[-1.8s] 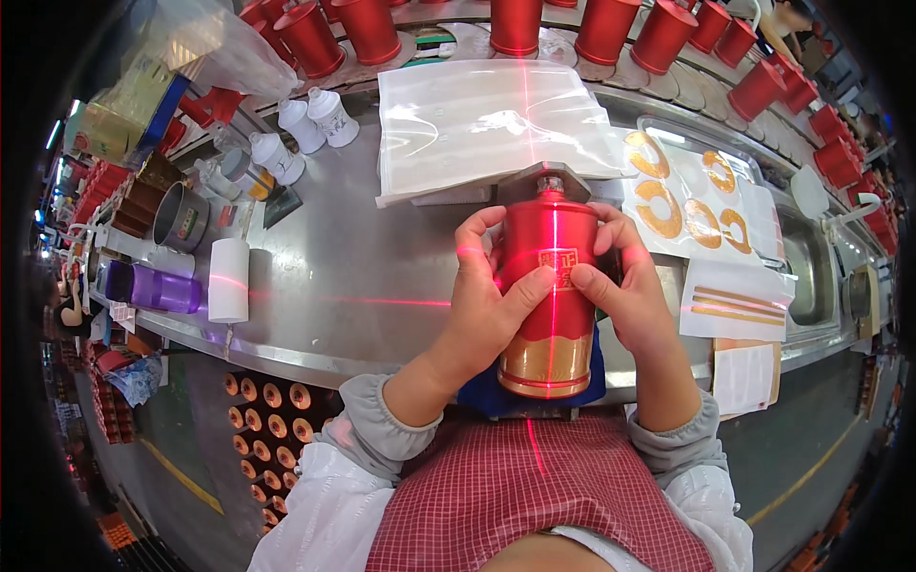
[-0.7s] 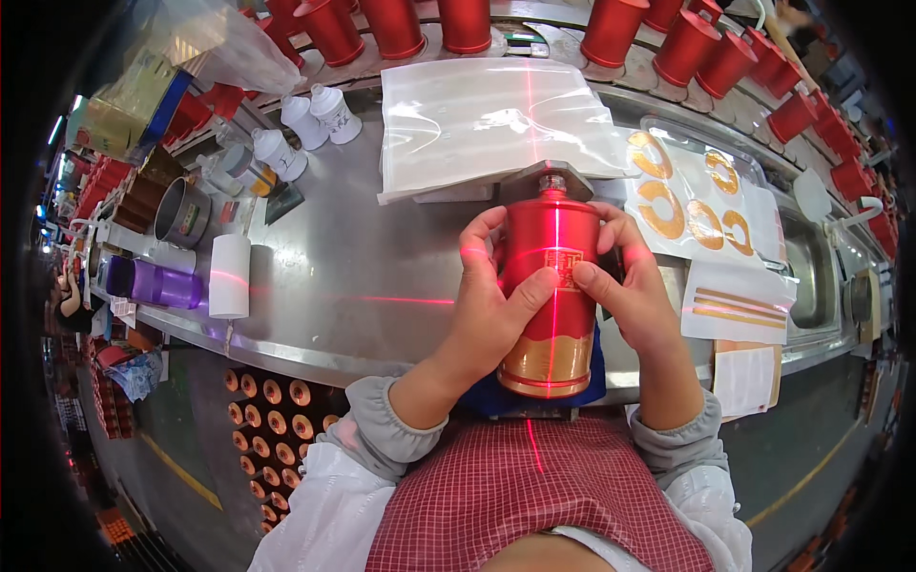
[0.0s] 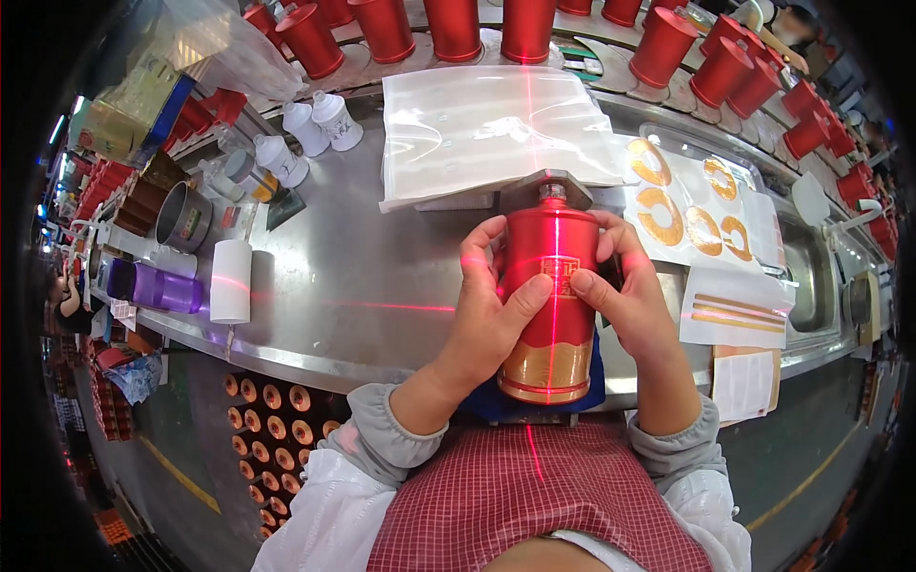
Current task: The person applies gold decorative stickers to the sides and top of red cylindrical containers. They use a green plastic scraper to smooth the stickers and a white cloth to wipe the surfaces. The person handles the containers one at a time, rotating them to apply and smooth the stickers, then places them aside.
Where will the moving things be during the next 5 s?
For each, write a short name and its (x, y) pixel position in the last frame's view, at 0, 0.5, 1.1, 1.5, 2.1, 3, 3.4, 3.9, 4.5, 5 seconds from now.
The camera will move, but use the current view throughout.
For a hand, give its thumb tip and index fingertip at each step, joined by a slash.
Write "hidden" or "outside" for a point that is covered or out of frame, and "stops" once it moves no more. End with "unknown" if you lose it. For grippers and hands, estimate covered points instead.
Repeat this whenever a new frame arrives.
red bottle with gold emblem and band: (550, 300) (550, 300) (551, 299) (552, 296) (550, 303) (551, 302) (549, 295) (549, 295) (540, 281) (569, 273)
green plastic scraper: (610, 272) (610, 270) (645, 239) (608, 265) (619, 284) (637, 300) (557, 167) (638, 345) (625, 357) hidden
small white cloth: hidden hidden hidden (496, 254) (560, 228) (561, 222) (530, 218) (491, 213) (579, 373) hidden
left hand: (545, 277)/(504, 219) (543, 273)/(504, 216) (549, 273)/(510, 219) (499, 277)/(490, 230) (550, 286)/(566, 217) (562, 288)/(579, 231) (483, 299)/(483, 236) (504, 236)/(515, 198) (572, 409)/(588, 385) (532, 175)/(563, 179)
right hand: (574, 278)/(600, 260) (572, 277)/(600, 258) (606, 255)/(626, 220) (585, 266)/(588, 249) (608, 285)/(616, 260) (623, 305)/(634, 293) (542, 224)/(553, 205) (635, 344)/(635, 301) (601, 379)/(625, 322) (577, 365)/(612, 308)

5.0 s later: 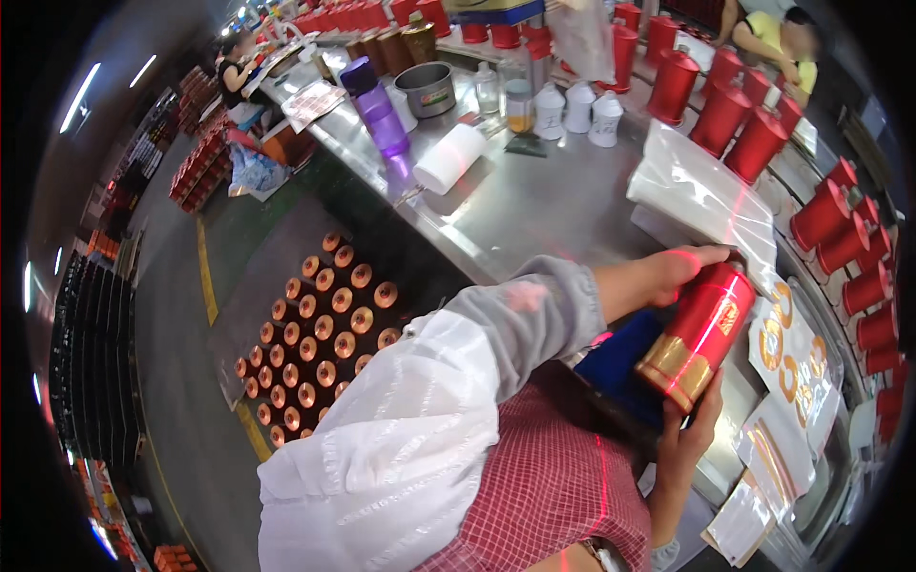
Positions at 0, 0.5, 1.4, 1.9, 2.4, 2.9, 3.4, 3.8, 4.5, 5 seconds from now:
red bottle with gold emblem and band: (698, 335) (659, 358) (381, 287) (416, 322) (408, 315) (397, 306) hidden hidden hidden hidden
plain red cylindrical bottle: hidden hidden hidden hidden hidden hidden hidden (714, 106) (734, 125) (650, 153)
small white cloth: hidden hidden (355, 272) (367, 287) (379, 301) (390, 316) (401, 213) (418, 165) (448, 184) hidden
left hand: (723, 247)/(735, 266) (699, 264)/(696, 244) (378, 278)/(368, 276) (418, 315)/(410, 316) (421, 322)/(408, 310) (394, 309)/(388, 306) (402, 225)/(393, 202) (456, 194)/(440, 161) (472, 216)/(469, 191) (660, 193)/(630, 97)
right hand: (669, 400)/(717, 370) (662, 412)/(691, 399) (517, 303)/(501, 266) (523, 311)/(510, 272) (519, 307)/(505, 269) (520, 306)/(506, 266) (506, 319)/(495, 278) (734, 135)/(723, 115) (746, 102)/(753, 103) (689, 82)/(701, 90)

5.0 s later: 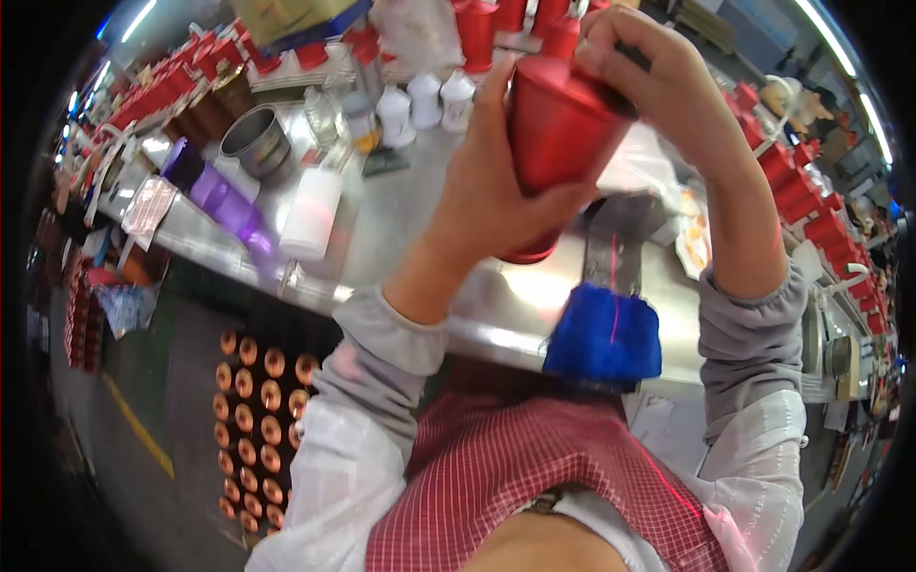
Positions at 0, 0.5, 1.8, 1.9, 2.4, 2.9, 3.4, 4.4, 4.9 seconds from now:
plain red cylindrical bottle: (558, 143) (507, 240) (534, 278) stops
green plastic scraper: hidden hidden (591, 193) (584, 186) hidden hidden hidden (761, 501) (745, 499)
glossy white cover sheet: (640, 164) (640, 164) (592, 130) (587, 129) (577, 123) (598, 133) (645, 119) (784, 459) (760, 467)
left hand: (582, 183)/(513, 82) (472, 186)/(508, 190) (533, 198)/(537, 204) (533, 198)/(537, 202) (536, 194)/(544, 193) (535, 199)/(539, 202) (531, 199)/(535, 204) (387, 219)/(406, 212) (312, 257)/(356, 226)
right hand: (586, 49)/(596, 54) (551, 212)/(528, 198) (598, 215)/(590, 213) (593, 210)/(587, 209) (550, 183)/(554, 182) (619, 115)/(628, 104) (645, 101)/(639, 98) (768, 486)/(775, 486) (718, 493)/(725, 491)

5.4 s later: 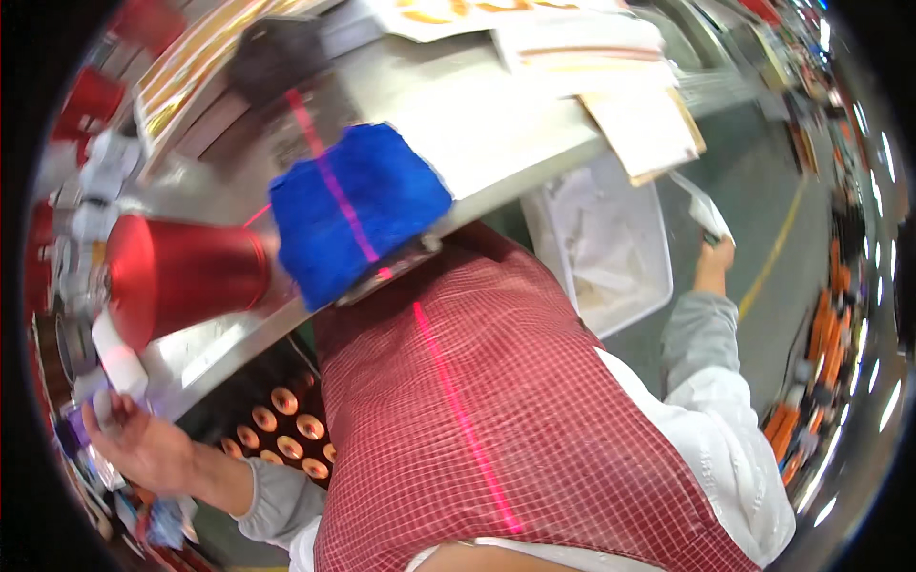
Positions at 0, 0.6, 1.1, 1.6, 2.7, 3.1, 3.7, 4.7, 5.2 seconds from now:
plain red cylindrical bottle: (183, 275) (183, 275) (183, 275) (172, 281) (189, 242) (205, 221) stops
green plastic scraper: (711, 237) hidden hidden hidden (145, 171) (166, 174) (201, 179) (191, 178) (191, 175)
small white cloth: (105, 409) (114, 377) hidden hidden (111, 277) hidden hidden hidden hidden
gold ring-shaped sticker: outside outside outside outside (150, 214) (175, 220) (168, 227) stops
left hand: (103, 445)/(90, 399) (107, 412)/(98, 371) (126, 431)/(116, 380) (145, 354)/(127, 332) (129, 308)/(130, 208) (138, 286)/(136, 223) (144, 284)/(133, 219) (143, 279)/(132, 219) (132, 284)/(136, 212)
right hand: (721, 232)/(723, 230) (720, 134)/(715, 116) outside outside (139, 150)/(139, 156) (166, 173)/(176, 176) (176, 231)/(168, 168) (164, 226)/(161, 165) (166, 221)/(162, 162)

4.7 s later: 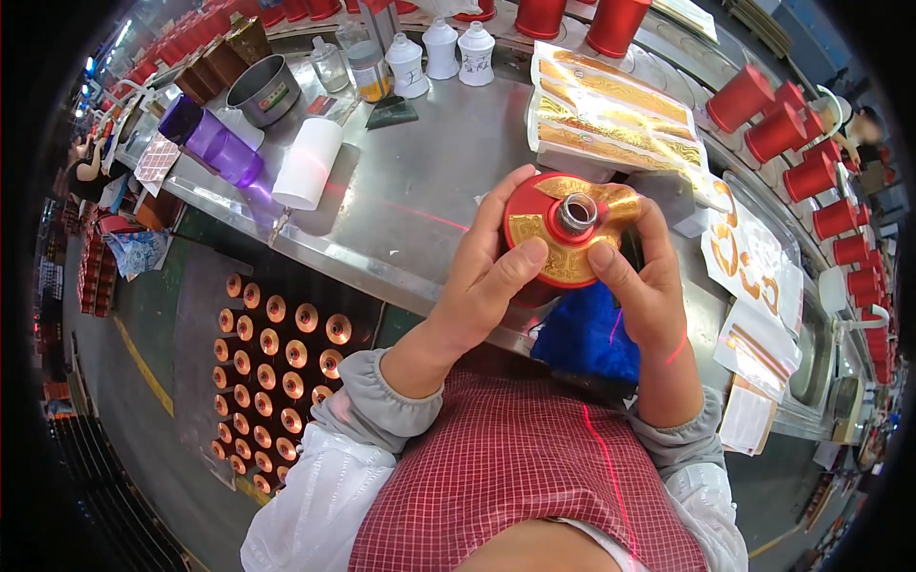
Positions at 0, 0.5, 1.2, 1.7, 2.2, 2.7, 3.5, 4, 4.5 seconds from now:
plain red cylindrical bottle: (560, 240) (560, 239) (561, 239) (560, 239) (564, 234) (570, 234) (638, 211) (593, 254) (555, 236)
green plastic scraper: (630, 252) (629, 249) (629, 249) (628, 251) (630, 252) (631, 281) (696, 254) hidden hidden
small white cloth: hidden hidden hidden hidden hidden (423, 189) (419, 200) (417, 207) (536, 288)
gold ring-shaped sticker: (572, 233) (573, 234) (573, 234) (572, 233) (572, 229) (607, 209) (692, 170) (626, 232) (560, 233)
left hand: (541, 241)/(531, 171) (534, 232)/(537, 172) (546, 235)/(538, 171) (545, 225)/(542, 176) (547, 219)/(545, 176) (442, 222)/(433, 155) (254, 236)/(289, 179) (452, 273)/(422, 194) (554, 307)/(566, 307)
right hand: (595, 248)/(600, 195) (595, 245)/(601, 193) (593, 250)/(601, 195) (588, 254)/(599, 194) (595, 249)/(605, 191) (629, 235)/(633, 181) (717, 202)/(717, 166) (642, 257)/(657, 192) (595, 238)/(592, 198)

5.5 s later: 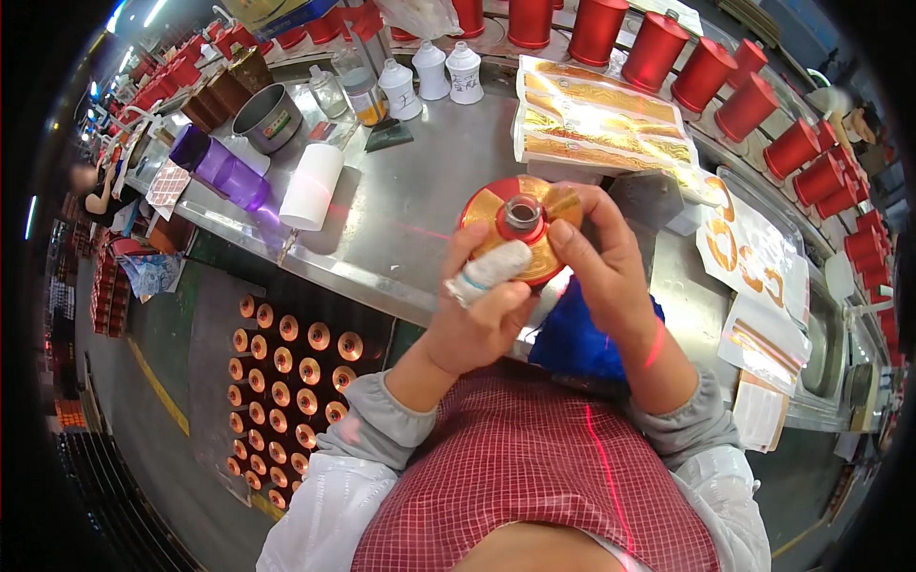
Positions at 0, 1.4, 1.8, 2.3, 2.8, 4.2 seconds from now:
green plastic scraper: (588, 236) (591, 265) (590, 251) (587, 232) (579, 224) (576, 300)
small white cloth: (490, 270) (530, 258) (534, 266) (462, 192) (473, 185) hidden
gold ring-shaped sticker: (522, 229) (529, 212) (523, 217) (511, 229) (503, 234) (494, 221)
left hand: (530, 292)/(530, 287) (556, 284)/(546, 279) (563, 296)/(556, 273) (549, 294)/(446, 189) (509, 303)/(454, 167) (469, 256)/(458, 171)
right hand: (554, 228)/(548, 200) (570, 227)/(551, 184) (560, 240)/(554, 192) (551, 245)/(551, 206) (555, 226)/(540, 198) (543, 302)/(546, 221)

